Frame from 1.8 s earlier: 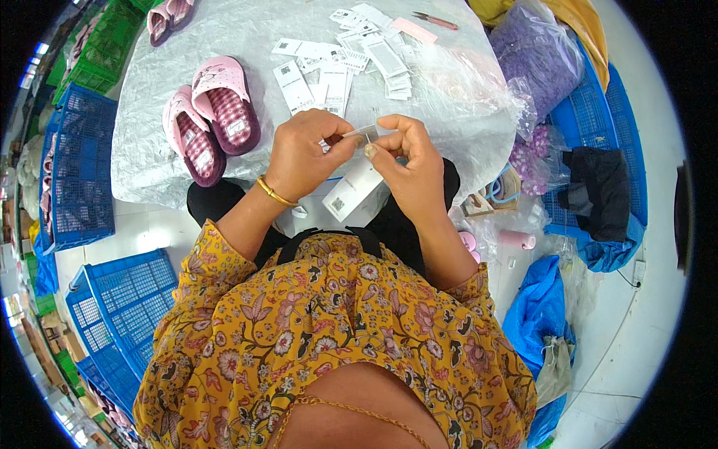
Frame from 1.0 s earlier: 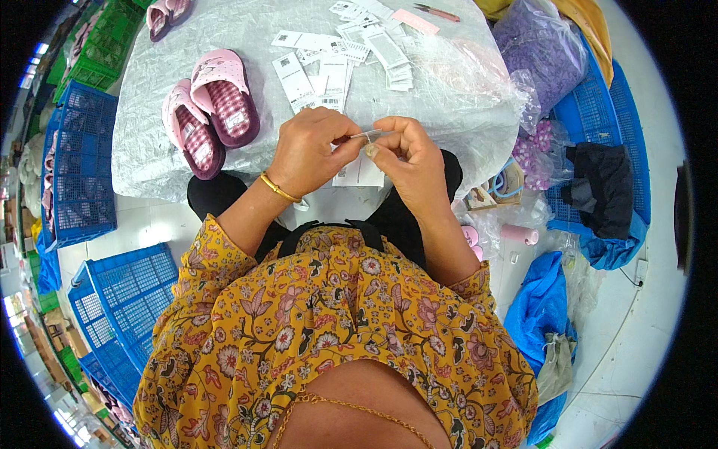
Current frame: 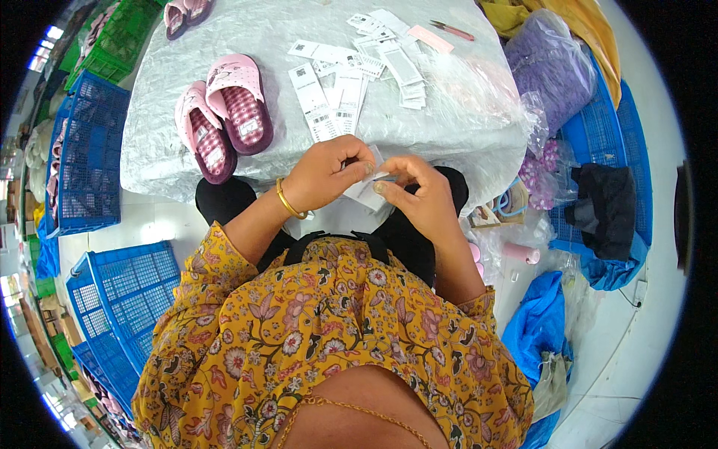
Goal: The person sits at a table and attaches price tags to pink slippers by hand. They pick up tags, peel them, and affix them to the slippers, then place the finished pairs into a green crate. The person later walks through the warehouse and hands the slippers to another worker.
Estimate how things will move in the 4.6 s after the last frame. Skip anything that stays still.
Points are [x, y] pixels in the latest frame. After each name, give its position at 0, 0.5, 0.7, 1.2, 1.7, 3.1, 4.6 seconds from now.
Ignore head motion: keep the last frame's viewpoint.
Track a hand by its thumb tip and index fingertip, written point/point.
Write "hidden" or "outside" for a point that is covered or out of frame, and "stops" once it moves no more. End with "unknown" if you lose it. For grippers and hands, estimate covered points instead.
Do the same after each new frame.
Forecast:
bunch of white and pink tags on a string: [368, 187] [369, 176] [369, 174] [369, 167] [366, 165] [332, 196] [265, 167]
small white printed label: hidden hidden hidden [343, 89] [373, 124] [325, 180] [246, 164]
left hand: [367, 169]/[367, 167] [349, 113]/[336, 99] [339, 104]/[326, 94] [329, 91]/[328, 89] [358, 132]/[359, 123] [331, 176]/[330, 169] [228, 111]/[234, 104]
right hand: [384, 181]/[393, 167] [383, 167]/[386, 158] [387, 167]/[389, 158] [385, 156]/[389, 146] [373, 146]/[385, 129] [345, 183]/[347, 178] [252, 127]/[256, 110]

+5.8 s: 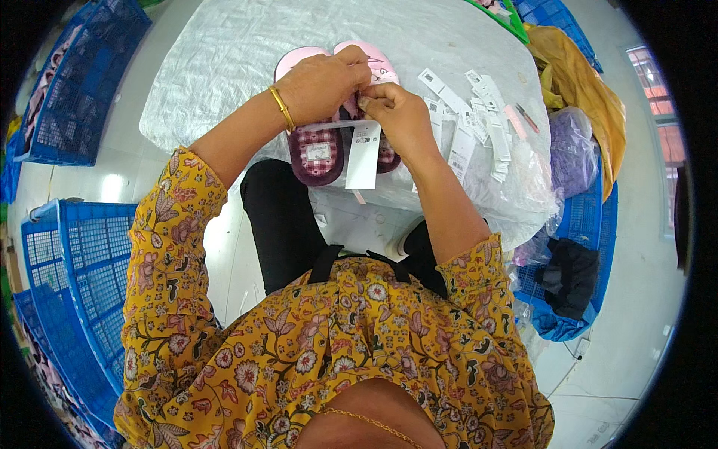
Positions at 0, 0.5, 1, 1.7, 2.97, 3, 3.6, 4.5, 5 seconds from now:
bunch of white and pink tags on a string: [361, 153] [370, 151] [377, 155] [372, 171] [360, 169] [360, 170] [367, 148] [375, 140] [376, 134]
left hand: [348, 93]/[357, 82] [352, 161]/[354, 149] [363, 152]/[364, 144] [318, 115]/[328, 102] [326, 110]/[338, 97] [326, 108]/[338, 95] [320, 77]/[316, 71] [316, 87]/[313, 82] [341, 100]/[339, 96]
right hand: [363, 103]/[365, 98] [383, 92]/[376, 94] [385, 84]/[379, 87] [345, 125]/[346, 109] [349, 111]/[349, 103] [349, 111]/[348, 103] [403, 179]/[406, 162] [386, 178]/[393, 171] [398, 139]/[397, 127]

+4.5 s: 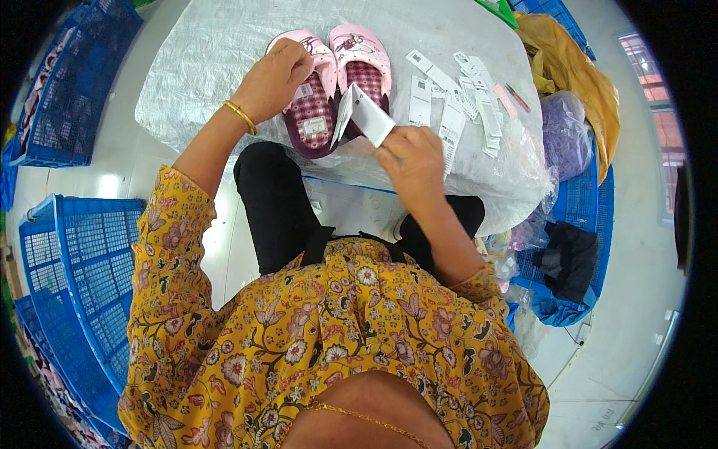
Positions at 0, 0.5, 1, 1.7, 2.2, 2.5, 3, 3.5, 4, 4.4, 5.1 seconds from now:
pair of pink slippers with plaid insoles: [333, 88] [328, 84] [328, 84] [328, 84] [328, 84] [328, 84] [328, 84] [328, 84] [332, 86] [336, 112] hidden
bunch of white and pink tags on a string: [365, 116] [365, 108] [363, 124] [361, 128] [363, 130] [364, 130] [364, 130] [360, 129] [345, 124] [329, 140] hidden
left hand: [305, 67]/[303, 62] [329, 78]/[327, 74] [333, 76]/[341, 78] [343, 86]/[346, 79] [345, 86]/[347, 80] [345, 87]/[347, 81] [343, 87]/[345, 84] [334, 83]/[337, 77] [304, 86]/[295, 57] [302, 76]/[300, 65] outside
right hand: [377, 152]/[383, 144] [386, 110]/[384, 98] [363, 89]/[368, 86] [360, 87]/[367, 89] [362, 87]/[369, 91] [361, 86]/[369, 91] [359, 90]/[365, 94] [360, 91]/[366, 89] [361, 65]/[350, 47] [379, 79]/[372, 66] [416, 56]/[410, 42]

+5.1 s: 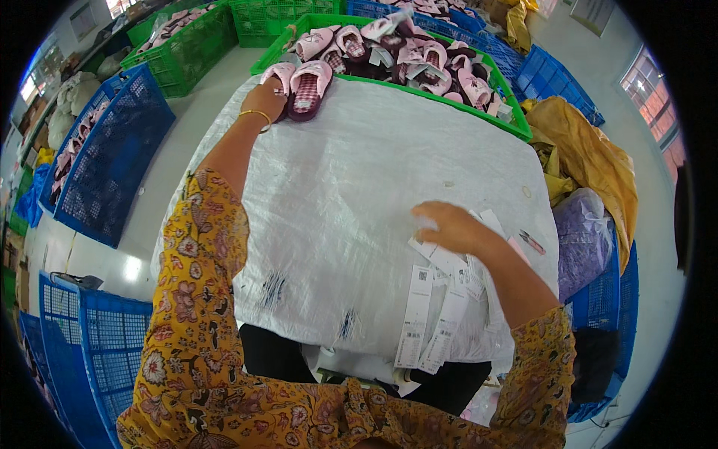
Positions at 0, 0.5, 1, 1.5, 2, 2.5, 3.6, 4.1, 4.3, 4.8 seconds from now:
pair of pink slippers with plaid insoles: [295, 89] [290, 89] [304, 228] [317, 257] [329, 270] [322, 278] stops
pink paper hang tag: hidden hidden [520, 256] [511, 246] [521, 244] [542, 276] [540, 328] [543, 335] [532, 350] [530, 355]
thin tag string: hidden hidden hidden hidden hidden hidden hidden hidden [503, 395] [486, 399]
left hand: [284, 96]/[279, 86] [296, 91]/[293, 85] [291, 248]/[295, 221] [309, 301]/[308, 278] [349, 317]/[352, 294] [458, 330]/[480, 307] [533, 321]/[529, 317] [530, 329]/[525, 325] [517, 343]/[514, 339] [514, 352]/[516, 350]
right hand: [421, 233]/[417, 211] [419, 247]/[413, 227] [410, 234]/[408, 217] [513, 252]/[516, 237] [517, 242]/[519, 236] [531, 265]/[532, 261] [476, 361]/[477, 358] [506, 381]/[515, 370] [524, 367]/[533, 351] [503, 369]/[504, 360]

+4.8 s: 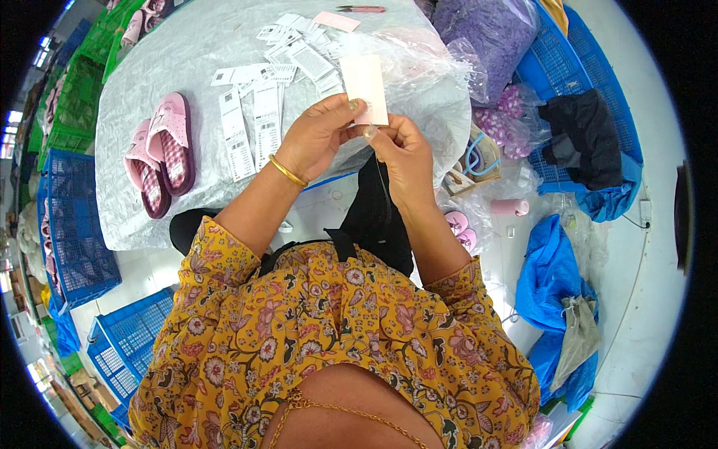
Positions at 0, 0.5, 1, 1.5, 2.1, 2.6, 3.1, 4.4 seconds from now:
pink paper hang tag: [365, 90] [359, 125] [322, 180] hidden hidden hidden hidden hidden
long white barcode tag: [236, 134] [236, 134] [236, 134] [236, 134] [229, 142] [248, 181] [236, 193] [248, 209]
thin tag string: [383, 182] [386, 182] [356, 166] [320, 179] [296, 177] hidden hidden hidden
left hand: [356, 102]/[368, 101] [350, 127]/[367, 122] [340, 160]/[343, 159] [308, 179]/[304, 173] [227, 185]/[228, 172] [227, 230]/[218, 203] [242, 212]/[243, 201] [246, 195]/[245, 195]
right hand: [369, 131]/[372, 123] [373, 133]/[375, 125] [357, 168]/[357, 157] [325, 183]/[327, 172] [296, 181]/[299, 177] [253, 175]/[256, 172] [246, 194]/[243, 185] [267, 189]/[268, 180]

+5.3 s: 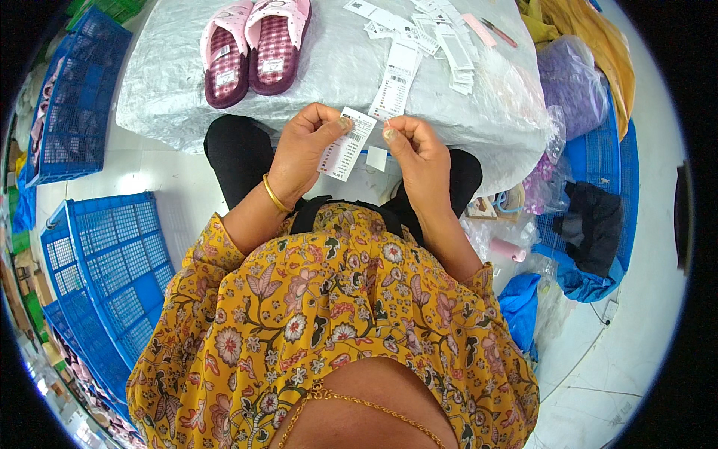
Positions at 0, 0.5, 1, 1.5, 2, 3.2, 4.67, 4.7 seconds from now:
long white barcode tag: [347, 144] [355, 155] [353, 149] [374, 153] [385, 166] [438, 146] stops
small white printed label: hidden hidden hidden hidden [461, 45] [450, 50] [427, 72] [426, 71]
left hand: [345, 123]/[344, 126] [354, 127]/[354, 129] [352, 131]/[349, 130] [360, 142]/[357, 140] [366, 144]/[361, 144] [424, 37]/[446, 31] [398, 60]/[391, 66] [396, 58]/[390, 65]
right hand: [386, 134]/[388, 124] [380, 130]/[382, 125] [372, 143]/[377, 124] [372, 146]/[373, 133] [380, 156]/[387, 146] [416, 165]/[418, 160] [440, 78]/[443, 79] [442, 75]/[444, 76]

